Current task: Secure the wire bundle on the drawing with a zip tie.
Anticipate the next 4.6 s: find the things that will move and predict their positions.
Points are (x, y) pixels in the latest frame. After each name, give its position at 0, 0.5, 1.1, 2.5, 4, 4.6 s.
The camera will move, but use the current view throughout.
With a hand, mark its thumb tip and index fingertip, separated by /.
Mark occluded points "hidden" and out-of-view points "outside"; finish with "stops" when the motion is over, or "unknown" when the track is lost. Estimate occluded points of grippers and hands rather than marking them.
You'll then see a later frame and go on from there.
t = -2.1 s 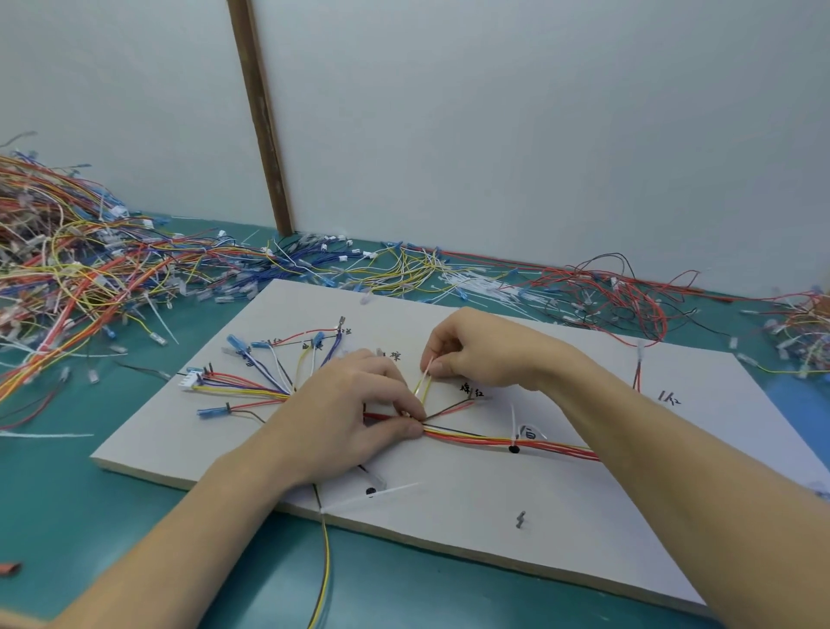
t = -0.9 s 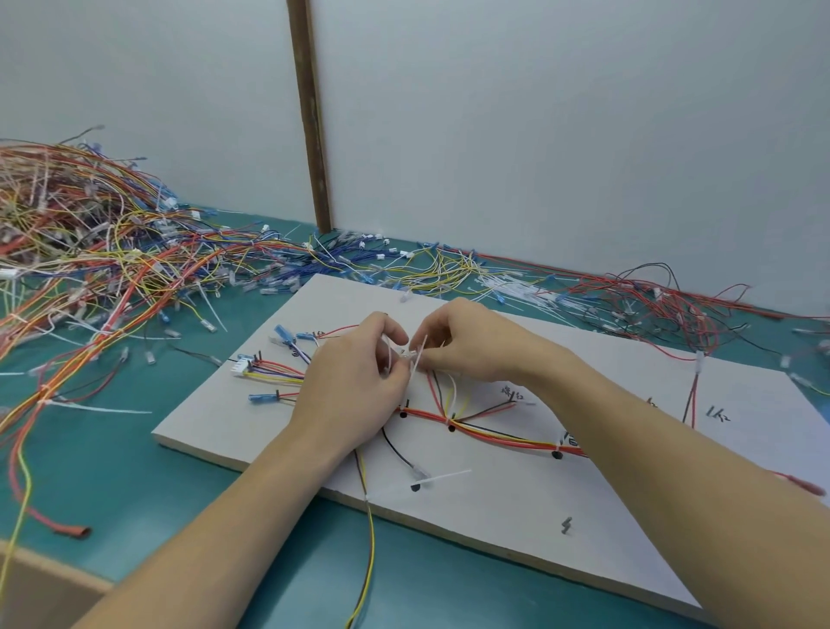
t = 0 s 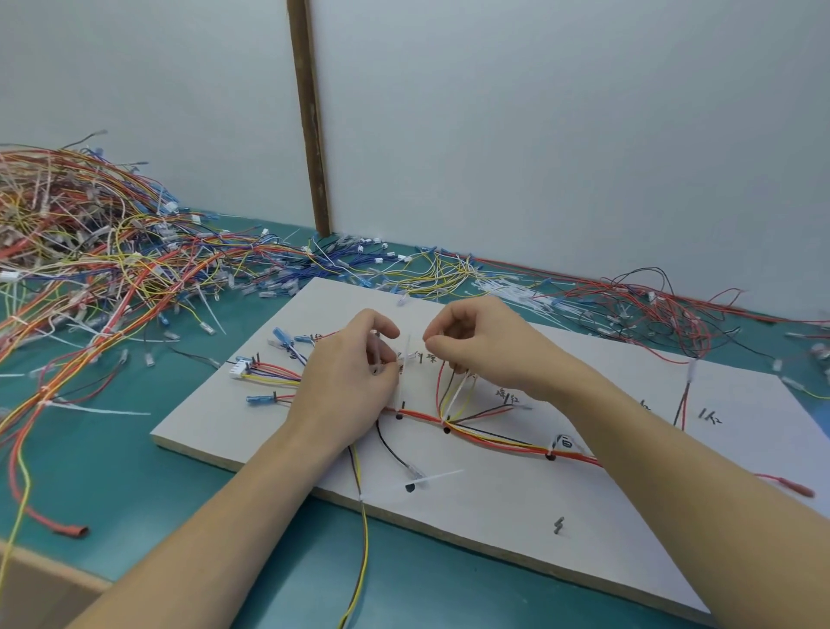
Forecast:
left hand: (391, 363)/(398, 338) (336, 318)/(344, 305) (365, 300)/(376, 339) (300, 294)/(315, 300) stops
right hand: (432, 341)/(427, 343) (398, 348)/(387, 352) (376, 352)/(387, 362) (366, 324)/(388, 337) (374, 324)/(362, 324) (358, 341)/(354, 341)

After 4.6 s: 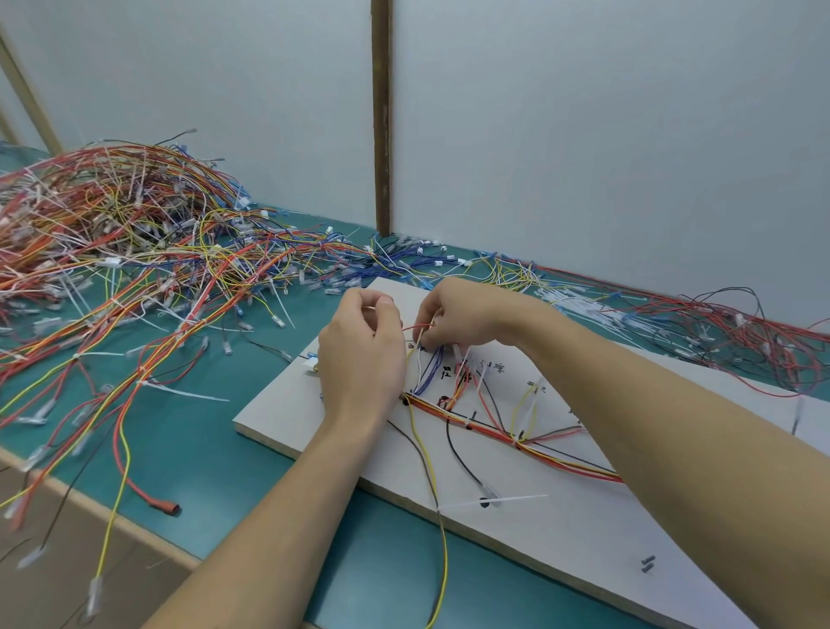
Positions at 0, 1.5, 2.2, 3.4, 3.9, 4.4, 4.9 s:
multicolored wire harness with zip ties: (514, 442) (516, 441) (514, 441) (455, 418) (466, 422) (498, 435) (516, 443)
left hand: (379, 298)/(390, 302) (352, 348)/(370, 335) (340, 345)/(364, 326) (301, 334)/(334, 334) (303, 330)/(336, 336) (299, 315)/(329, 319) (393, 340)/(390, 344)
right hand: (425, 344)/(420, 344) (375, 336)/(382, 339) (377, 318)/(374, 331) (324, 379)/(359, 358) (332, 369)/(357, 361) (339, 345)/(351, 364) (386, 303)/(387, 312)

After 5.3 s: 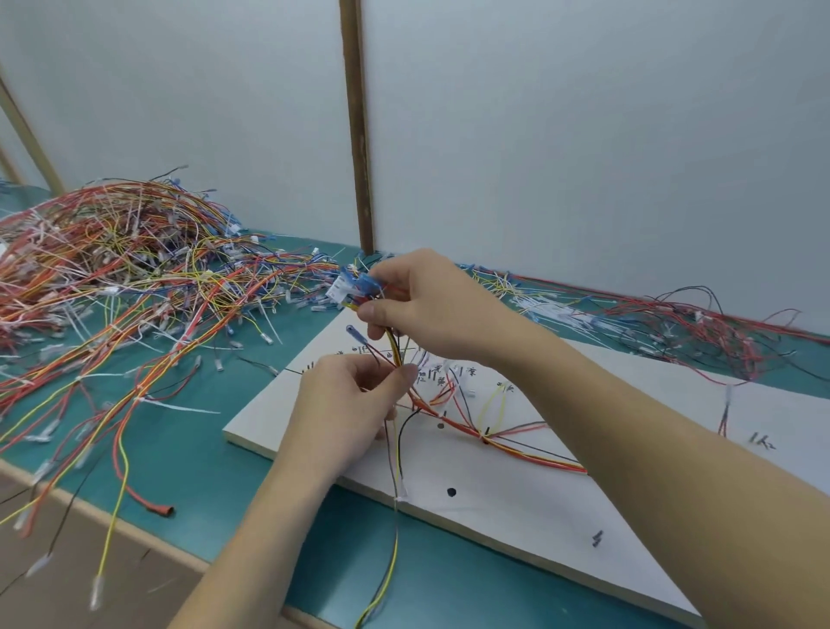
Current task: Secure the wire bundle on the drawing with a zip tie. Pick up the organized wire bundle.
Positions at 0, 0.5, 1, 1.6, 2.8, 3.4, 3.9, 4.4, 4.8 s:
multicolored wire harness with zip ties: (484, 438) (481, 439) (479, 445) (566, 397) (677, 228) (575, 199) (574, 259) (556, 285) (563, 274)
left hand: (410, 365)/(404, 383) (413, 404)/(408, 400) (407, 416)/(408, 393) (444, 291)/(458, 307) (635, 59)/(643, 88) (599, 93)/(600, 108) (583, 185)/(576, 176) (559, 202)/(571, 212) (564, 212)/(563, 208)
right hand: (367, 309)/(372, 318) (464, 354)/(471, 313) (437, 388)/(439, 383) (558, 308)/(557, 300) outside (715, 366)/(664, 366) (664, 372)/(622, 383) (720, 336)/(603, 388) (692, 386)/(606, 396)

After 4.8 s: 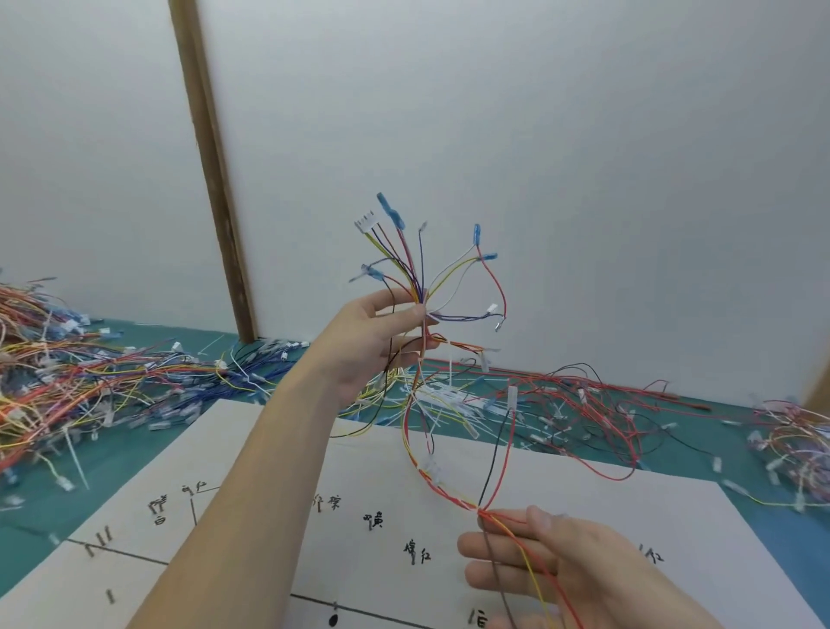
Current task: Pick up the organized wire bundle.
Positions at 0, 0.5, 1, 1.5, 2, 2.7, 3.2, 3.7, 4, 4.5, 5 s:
multicolored wire harness with zip ties: (416, 385) (420, 403) (447, 417) (448, 426) (450, 423) (450, 422) (436, 412) (441, 413) (434, 426) (431, 422) (430, 417)
left hand: (423, 308)/(425, 302) (443, 316)/(444, 313) (472, 335)/(472, 337) (465, 339)/(485, 341) (476, 343)/(482, 341) (482, 337)/(488, 336) (450, 351)/(458, 340) (475, 347)/(481, 341) (488, 382)/(489, 365) (486, 374)/(486, 369) (485, 362)/(483, 353)
right hand: (539, 554)/(472, 539) (522, 532)/(527, 495) (471, 334)/(492, 314) (489, 340)/(489, 335) (483, 344)/(486, 336) (492, 335)/(493, 330) (512, 346)/(503, 345) (487, 341)/(482, 355) (488, 354)/(481, 369) (487, 348)/(483, 369) (491, 338)/(491, 360)

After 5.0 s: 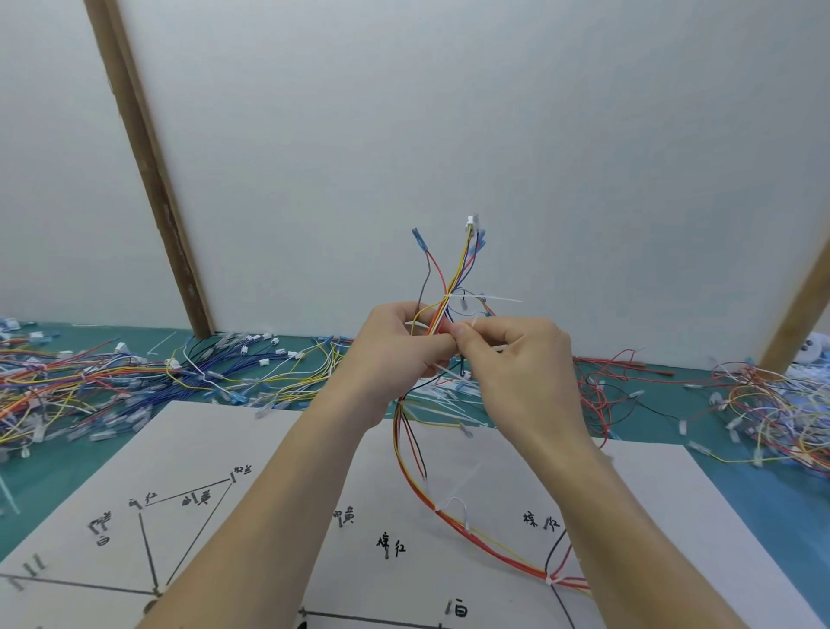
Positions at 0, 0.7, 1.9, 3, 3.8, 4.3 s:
multicolored wire harness with zip ties: (398, 406) (423, 379) (424, 396) (439, 398) stops
left hand: (453, 345)/(450, 335) (428, 332)/(438, 338) (429, 349)/(445, 354) (442, 364)/(447, 375) (436, 369)/(441, 377) (433, 351)/(437, 362)
right hand: (457, 319)/(458, 342) (503, 310)/(511, 262) (446, 329)/(447, 362) (466, 349)/(466, 366) (445, 355)/(441, 365) (445, 346)/(446, 362)

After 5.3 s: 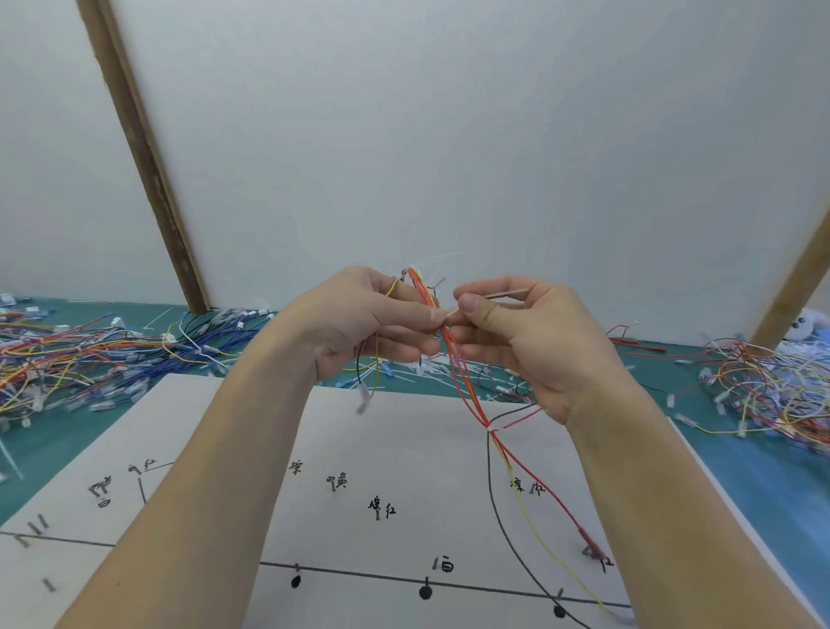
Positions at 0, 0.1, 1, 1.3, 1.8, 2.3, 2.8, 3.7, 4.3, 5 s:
multicolored wire harness with zip ties: (449, 340) (447, 336) (437, 338) (436, 348) (424, 328) (406, 306) (412, 299) (438, 323) (433, 311) (504, 239)
left hand: (441, 324)/(435, 322) (433, 318)/(434, 315) (427, 321)/(429, 312) (422, 330)/(428, 319) (422, 308)/(427, 296) (405, 264)/(408, 250) (418, 255)/(410, 251) (440, 315)/(447, 327) (441, 297)/(447, 309) (448, 361)/(446, 371)
right hand: (461, 302)/(458, 298) (461, 293)/(456, 290) (435, 308)/(427, 302) (433, 318)/(421, 314) (436, 305)/(427, 292) (439, 338)/(442, 365) (423, 334)/(412, 344) (459, 299)/(439, 298) (459, 292)/(448, 285) (498, 277)/(470, 285)

